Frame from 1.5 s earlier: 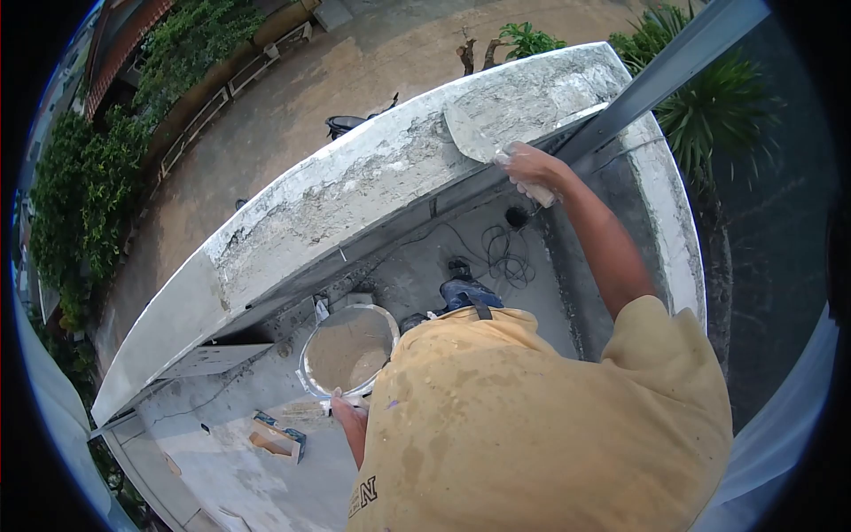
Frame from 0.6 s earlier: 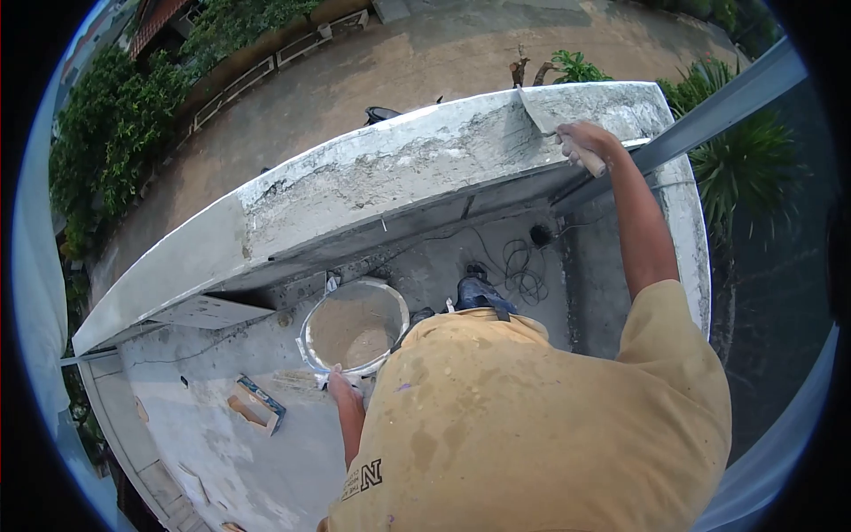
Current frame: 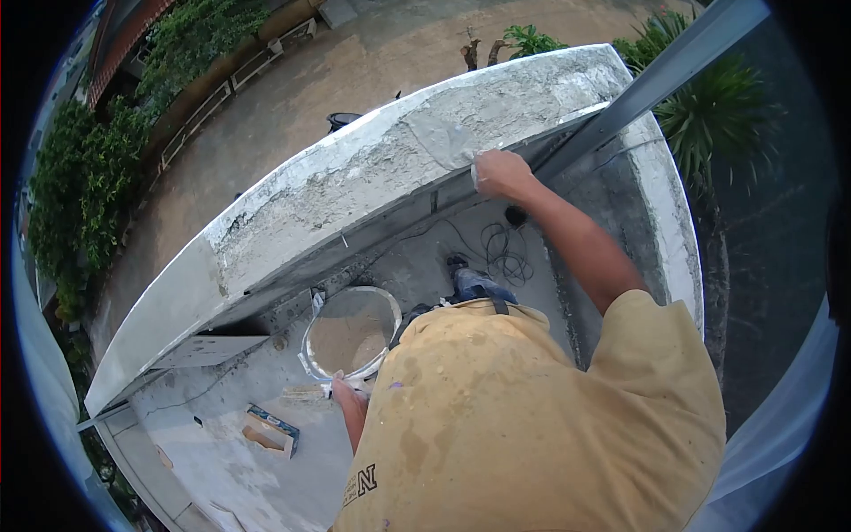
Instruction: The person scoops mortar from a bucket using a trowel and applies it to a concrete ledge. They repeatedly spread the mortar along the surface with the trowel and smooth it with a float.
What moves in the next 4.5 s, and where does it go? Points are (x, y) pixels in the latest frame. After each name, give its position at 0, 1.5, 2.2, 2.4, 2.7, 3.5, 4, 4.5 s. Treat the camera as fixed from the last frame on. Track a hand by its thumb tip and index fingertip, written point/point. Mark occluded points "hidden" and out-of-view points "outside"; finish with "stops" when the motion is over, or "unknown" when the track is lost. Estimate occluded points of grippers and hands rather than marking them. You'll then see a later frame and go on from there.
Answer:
pointed trowel with wooden handle: (452, 152) (342, 379) (368, 363) (335, 345) (326, 339) (348, 351) (374, 348) (334, 326)
mortar bucket: (351, 335) (317, 381) (336, 368) (337, 359) (333, 357) (340, 353) stops
rectangular plastering float: (314, 394) (255, 422) (262, 402) (259, 390) (256, 388) (262, 381) stops
left hand: (338, 370)/(344, 370) (301, 421)/(289, 404) (316, 405)/(302, 387) (317, 397)/(302, 381) (313, 394)/(299, 378) (319, 388)/(303, 373) stops
right hand: (482, 175)/(486, 174) (370, 367)/(369, 366) (396, 346)/(393, 343) (375, 348)/(372, 345) (372, 345)/(371, 342) (376, 347)/(368, 343) (408, 333)/(398, 331) (378, 330)/(366, 324)

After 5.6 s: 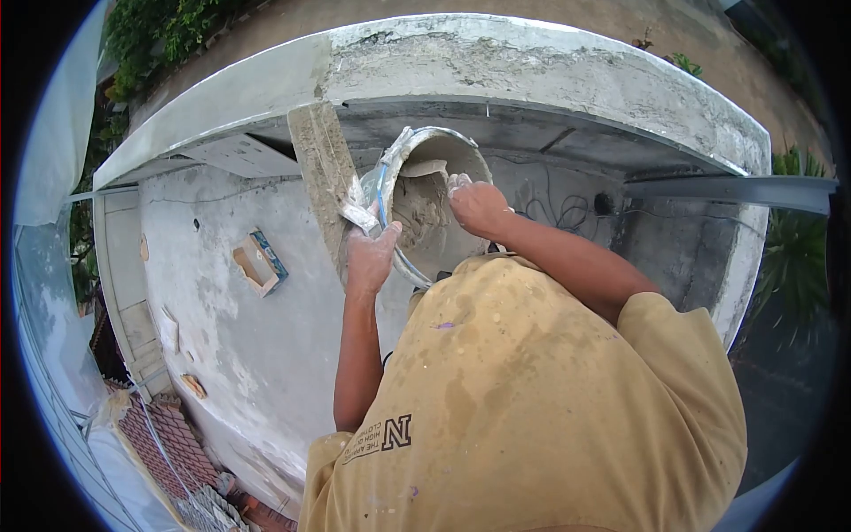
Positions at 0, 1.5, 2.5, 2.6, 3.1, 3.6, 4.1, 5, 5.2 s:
pointed trowel with wooden handle: (433, 168) (443, 248) (399, 30) (401, 32) (400, 18) (381, 67) (432, 72) (472, 121) (436, 96)
mortar bucket: (428, 202) (430, 201) (349, 206) (347, 206) (350, 205) (357, 204) (351, 207) (346, 238) (347, 247)
rectangular plastering float: (327, 186) (325, 211) (288, 259) (288, 264) (295, 267) (293, 255) (292, 265) (303, 275) (303, 291)
left hand: (398, 225)/(380, 202) (418, 244)/(394, 220) (325, 233)/(317, 231) (324, 235)/(318, 235) (330, 236)/(324, 235) (333, 233)/(327, 231) (330, 238)/(326, 236) (334, 257)/(331, 254) (334, 268)/(330, 266)
right hand: (461, 204)/(461, 201) (470, 261)/(470, 255) (431, 58)/(440, 48) (435, 54)/(439, 42) (430, 51)/(439, 42) (399, 65)/(420, 67) (463, 71)/(478, 69) (488, 126)/(507, 138) (447, 113)/(463, 127)

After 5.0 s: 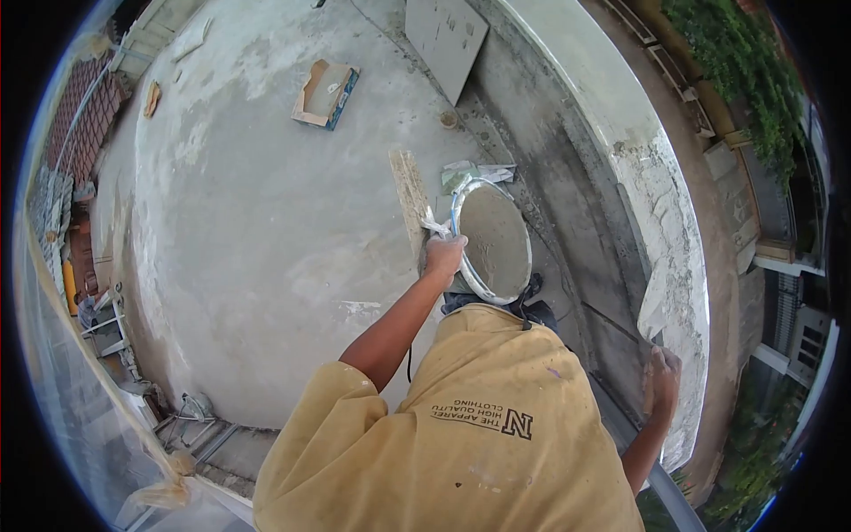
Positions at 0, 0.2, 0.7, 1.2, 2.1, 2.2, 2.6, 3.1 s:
pointed trowel with wooden handle: (653, 326) (660, 287) (641, 311) (622, 291) (365, 199) (366, 183) (379, 123) (412, 104)
mortar bucket: (489, 241) (483, 249) (472, 293) (415, 300) (334, 190) (342, 173) (369, 120) (397, 105)
rectangular plastering float: (414, 207) (401, 221) (376, 283) (314, 308) (266, 185) (274, 168) (328, 115) (358, 110)
left hand: (464, 240)/(457, 227) (456, 251)/(445, 235) (436, 306)/(419, 286) (376, 319)/(368, 300) (302, 203)/(301, 199) (309, 185)/(308, 182) (356, 135)/(353, 137) (368, 119)/(368, 123)
right hand: (657, 346)/(650, 356) (652, 304)/(642, 315) (618, 341)/(615, 337) (586, 312)/(613, 310) (404, 236)/(410, 232) (405, 215)/(410, 214) (420, 158)/(420, 164) (451, 137)/(453, 139)

